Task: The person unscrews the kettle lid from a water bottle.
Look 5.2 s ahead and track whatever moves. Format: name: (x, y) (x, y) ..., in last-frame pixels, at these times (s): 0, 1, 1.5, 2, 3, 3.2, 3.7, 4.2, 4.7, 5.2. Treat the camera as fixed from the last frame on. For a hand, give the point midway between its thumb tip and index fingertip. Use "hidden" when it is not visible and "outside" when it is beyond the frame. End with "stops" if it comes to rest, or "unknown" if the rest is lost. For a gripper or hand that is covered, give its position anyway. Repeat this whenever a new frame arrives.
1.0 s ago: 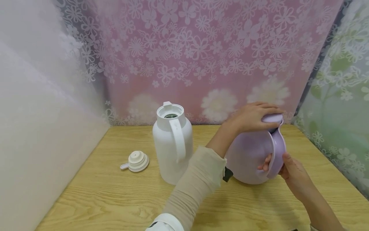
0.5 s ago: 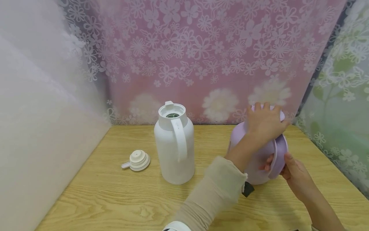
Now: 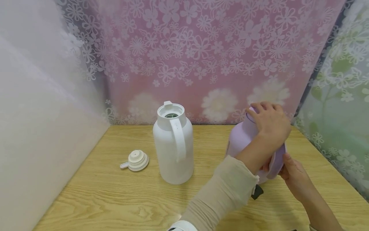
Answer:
purple kettle lid: (266, 115) (267, 116) (266, 114) (266, 114) (266, 116) (266, 116) (266, 115) (267, 113) (267, 104) (258, 108)
left hand: (284, 112) (283, 117) (289, 113) (290, 113) (271, 114) (268, 114) (268, 112) (268, 109) (270, 100) (261, 104)

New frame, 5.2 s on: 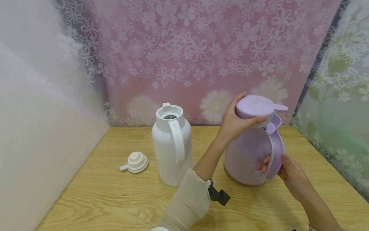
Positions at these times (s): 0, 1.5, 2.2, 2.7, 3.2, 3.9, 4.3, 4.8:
purple kettle lid: (255, 108) (229, 137) (224, 150) (220, 157) (218, 160) (216, 165) stops
left hand: (258, 105) (232, 134) (226, 148) (222, 155) (220, 158) (223, 163) (223, 164) (224, 166)

